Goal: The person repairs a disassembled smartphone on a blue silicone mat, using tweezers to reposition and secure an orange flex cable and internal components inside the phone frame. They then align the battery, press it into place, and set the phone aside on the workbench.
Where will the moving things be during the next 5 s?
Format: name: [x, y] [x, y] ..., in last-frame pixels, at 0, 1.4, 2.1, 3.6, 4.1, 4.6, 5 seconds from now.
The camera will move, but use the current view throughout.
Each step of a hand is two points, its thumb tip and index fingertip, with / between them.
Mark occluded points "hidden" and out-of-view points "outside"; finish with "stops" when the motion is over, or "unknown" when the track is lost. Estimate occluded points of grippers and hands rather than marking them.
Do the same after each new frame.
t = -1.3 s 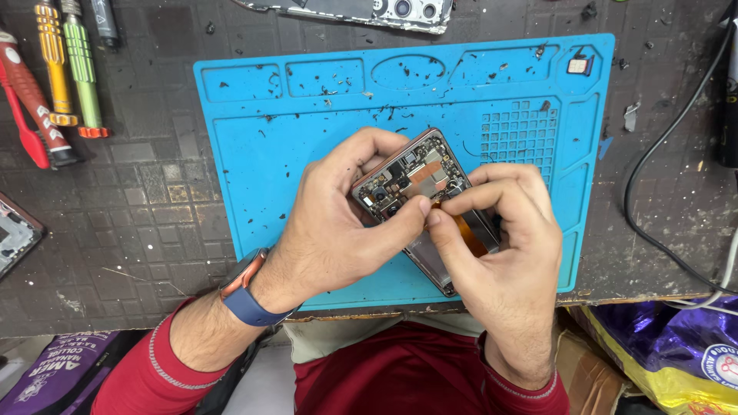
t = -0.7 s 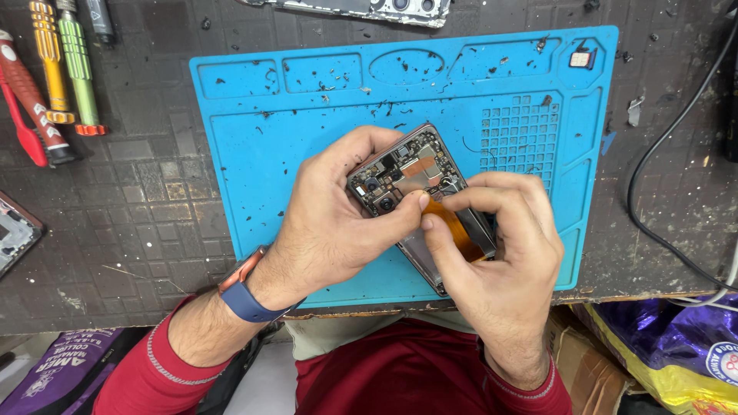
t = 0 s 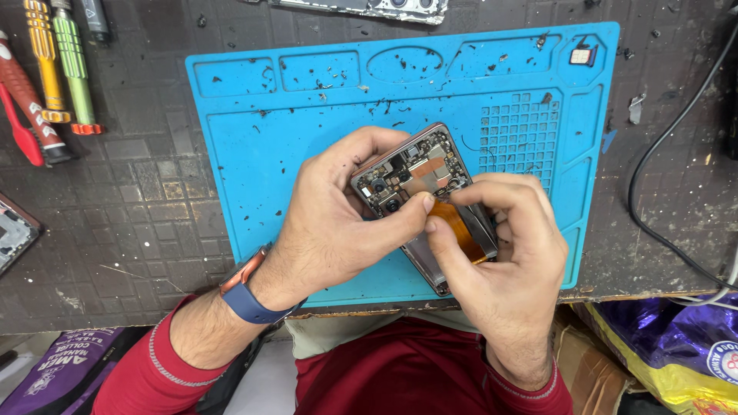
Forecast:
opened smartphone with orange flex cable: [430, 207] [445, 208] [442, 208] [450, 203] [449, 204] [452, 206] [455, 208]
left hand: [427, 200]/[420, 151] [415, 223]/[429, 149] [422, 212]/[433, 148] [441, 216]/[438, 145] [438, 223]/[439, 151] stops
right hand: [434, 220]/[463, 193] [431, 216]/[499, 166] [429, 221]/[495, 170] [464, 201]/[509, 160] [461, 189]/[500, 155] [459, 191]/[496, 158] [463, 188]/[489, 160]

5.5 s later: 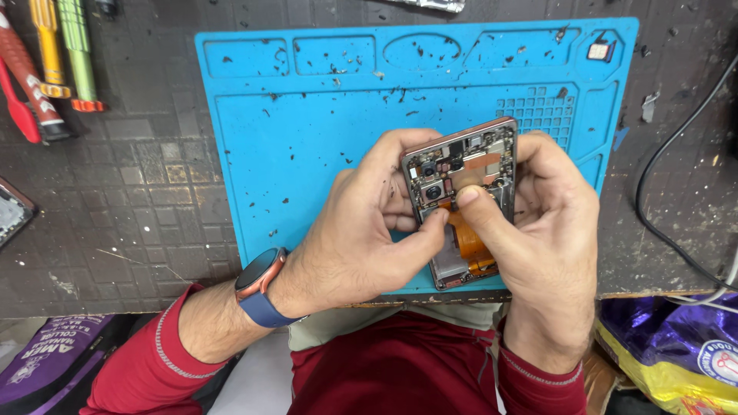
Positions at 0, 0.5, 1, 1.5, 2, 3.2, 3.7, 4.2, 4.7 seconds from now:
opened smartphone with orange flex cable: [465, 203] [486, 199] [452, 272] [452, 281] [452, 280] [456, 284] [462, 279] [460, 281] [456, 284]
left hand: [442, 217]/[442, 145] [442, 174]/[460, 131] [446, 229]/[466, 218] [449, 256]/[463, 228] [446, 253]/[462, 231] [451, 261]/[473, 231] [453, 255]/[474, 226] [450, 270]/[471, 233] [451, 274]/[472, 232]
right hand: [462, 188]/[482, 163] [589, 195]/[596, 136] [486, 269]/[488, 224] [483, 269]/[471, 231] [487, 269]/[469, 231] [478, 277]/[474, 232] [488, 252]/[493, 216] [480, 265]/[486, 226] [490, 280]/[478, 239]

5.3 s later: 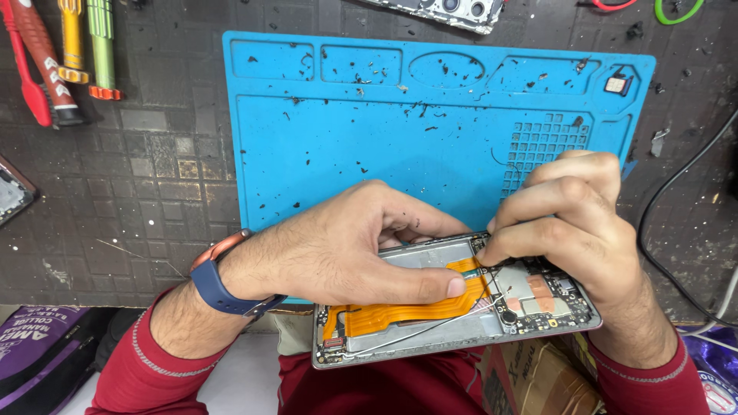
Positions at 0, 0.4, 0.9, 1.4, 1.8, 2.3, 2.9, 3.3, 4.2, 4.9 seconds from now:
opened smartphone with orange flex cable: [458, 297] [457, 300] [452, 171] [434, 169] [418, 144] [444, 152] [458, 158] [468, 174] [419, 217] [420, 224]
left hand: [451, 291]/[471, 253] [455, 290]/[471, 250] [438, 185]/[445, 119] [429, 175]/[433, 98] [403, 152]/[396, 81] [390, 160]/[396, 125] [403, 163]/[407, 131] [416, 172]/[411, 132] [431, 188]/[443, 170] [425, 186]/[436, 152]
right hand: [481, 284]/[484, 253] [486, 300]/[479, 261] [559, 197]/[560, 134] [495, 217]/[507, 159] [501, 234]/[499, 175] [549, 181]/[549, 161] [573, 171]/[561, 146] [575, 184]/[564, 168] [446, 230]/[469, 190] [418, 215]/[449, 196]

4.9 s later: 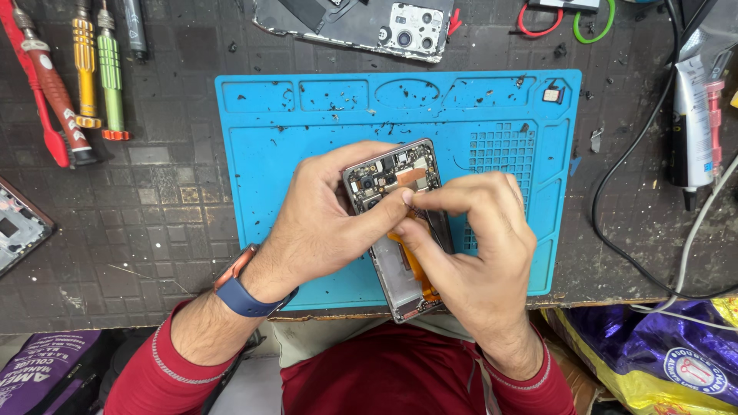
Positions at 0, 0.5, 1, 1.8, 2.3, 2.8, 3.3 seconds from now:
opened smartphone with orange flex cable: [404, 229] [396, 225] [394, 220] [383, 217] [390, 228] [380, 219] [400, 211]
left hand: [404, 194]/[412, 163] [408, 193]/[409, 165] [402, 188]/[403, 158] [381, 174]/[377, 135] [396, 190]/[396, 151] [386, 189]/[391, 144] [378, 187]/[372, 153]
right hand: [401, 221]/[426, 202] [478, 214]/[499, 205] [486, 230]/[481, 199] [437, 248]/[442, 225] [430, 224]/[434, 205] [436, 219]/[455, 199] [683, 191]/[693, 184]

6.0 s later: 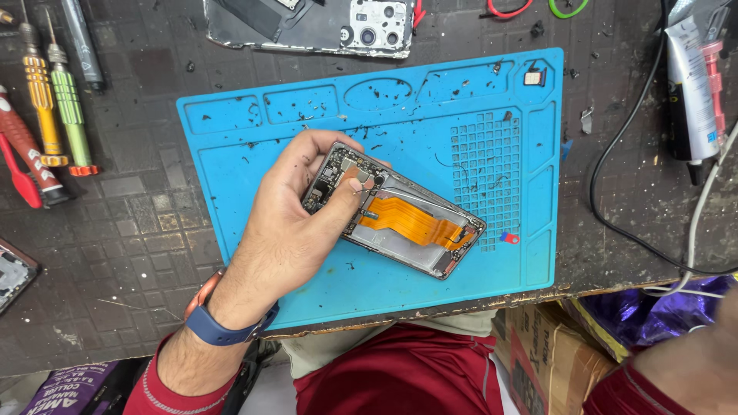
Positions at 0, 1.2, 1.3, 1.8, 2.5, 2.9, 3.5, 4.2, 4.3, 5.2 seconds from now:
opened smartphone with orange flex cable: [390, 212] [398, 213] [399, 213] [402, 218] [405, 218] [404, 218] [402, 219] [400, 219] [401, 220] [395, 223]
long metal tweezers: hidden [524, 174] [515, 189] [513, 194] [503, 185] [505, 181] [504, 195] [512, 201] [512, 200] [492, 243]
left hand: [359, 179]/[360, 153] [366, 182]/[369, 154] [368, 183]/[371, 158] [377, 185]/[379, 163] [379, 188]/[381, 164] [380, 185]/[380, 164] [378, 187]/[378, 164] [384, 183]/[393, 167] [387, 188]/[392, 169] [380, 182]/[388, 173]

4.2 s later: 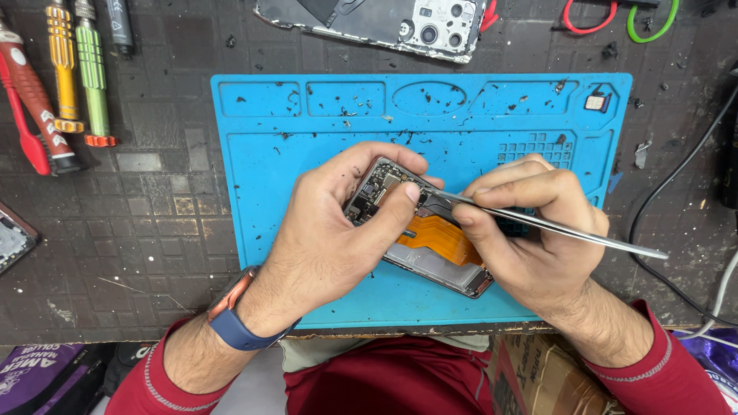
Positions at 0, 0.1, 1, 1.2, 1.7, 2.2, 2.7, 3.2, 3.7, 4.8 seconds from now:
long metal tweezers: [542, 225] [542, 224] [519, 267] [518, 266] [532, 264] [529, 263] [527, 262] [517, 264] [522, 267] [527, 265]
left hand: [411, 189]/[421, 172] [413, 194]/[420, 174] [407, 187]/[415, 179] [406, 188]/[415, 181] [403, 192]/[419, 180] [403, 198]/[418, 181] [405, 198]/[414, 183] [402, 197]/[414, 180] [403, 201]/[411, 187] [395, 201]/[413, 188]
right hand: [459, 203]/[494, 195] [458, 204]/[492, 195] [434, 228]/[479, 221] [435, 228]/[481, 224] [442, 229]/[487, 222] [442, 227]/[487, 220] [439, 228]/[483, 221] [432, 227]/[476, 221] [440, 231]/[486, 222] [442, 234]/[490, 223]

